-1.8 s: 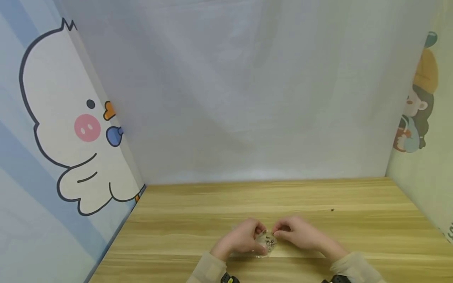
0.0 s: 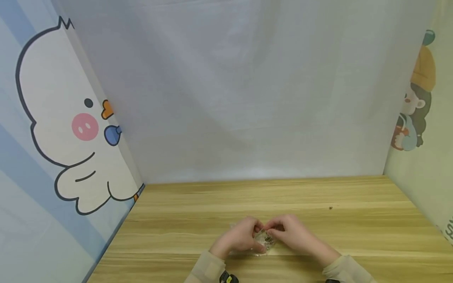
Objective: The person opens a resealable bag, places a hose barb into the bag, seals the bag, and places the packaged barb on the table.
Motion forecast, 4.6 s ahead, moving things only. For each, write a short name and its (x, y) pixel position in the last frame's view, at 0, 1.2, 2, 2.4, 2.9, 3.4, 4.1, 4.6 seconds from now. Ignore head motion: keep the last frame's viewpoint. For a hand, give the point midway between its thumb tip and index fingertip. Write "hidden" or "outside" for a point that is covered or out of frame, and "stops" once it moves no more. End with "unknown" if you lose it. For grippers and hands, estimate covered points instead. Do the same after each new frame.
small metal hose barb: (331, 208) (331, 208) (329, 210) (328, 211) (329, 211) (330, 211) (324, 213) (311, 217)
right hand: (261, 226) (321, 199) (320, 204) (320, 205) (321, 206) (321, 206) (316, 209) (303, 213)

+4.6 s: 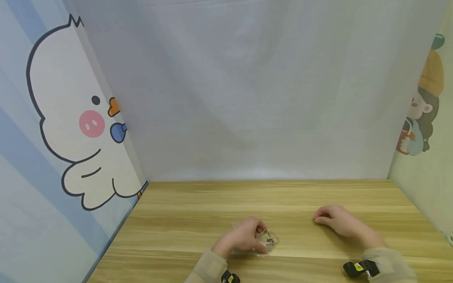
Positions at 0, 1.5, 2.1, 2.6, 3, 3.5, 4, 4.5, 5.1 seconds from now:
small metal hose barb: (314, 219) (270, 236) (270, 235) hidden hidden hidden hidden hidden hidden
left hand: (262, 236) (262, 236) (262, 236) (262, 236) (262, 236) (262, 234) (258, 230) (259, 226) (262, 222)
right hand: (306, 215) (264, 231) (266, 232) (266, 240) (264, 240) (265, 243) (267, 244) (276, 237) (281, 227)

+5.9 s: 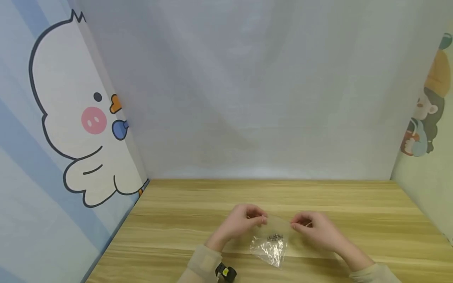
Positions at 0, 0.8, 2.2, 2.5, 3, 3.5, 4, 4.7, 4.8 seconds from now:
clear resealable plastic bag: (273, 239) (276, 218) (278, 224) (279, 226) (278, 230) (279, 234) (278, 229) stops
left hand: (262, 214) (260, 196) (266, 201) (268, 203) (271, 208) (273, 212) (268, 211) (266, 208) (266, 208)
right hand: (284, 221) (286, 199) (281, 205) (279, 207) (277, 210) (275, 214) (278, 215) (282, 215) (283, 214)

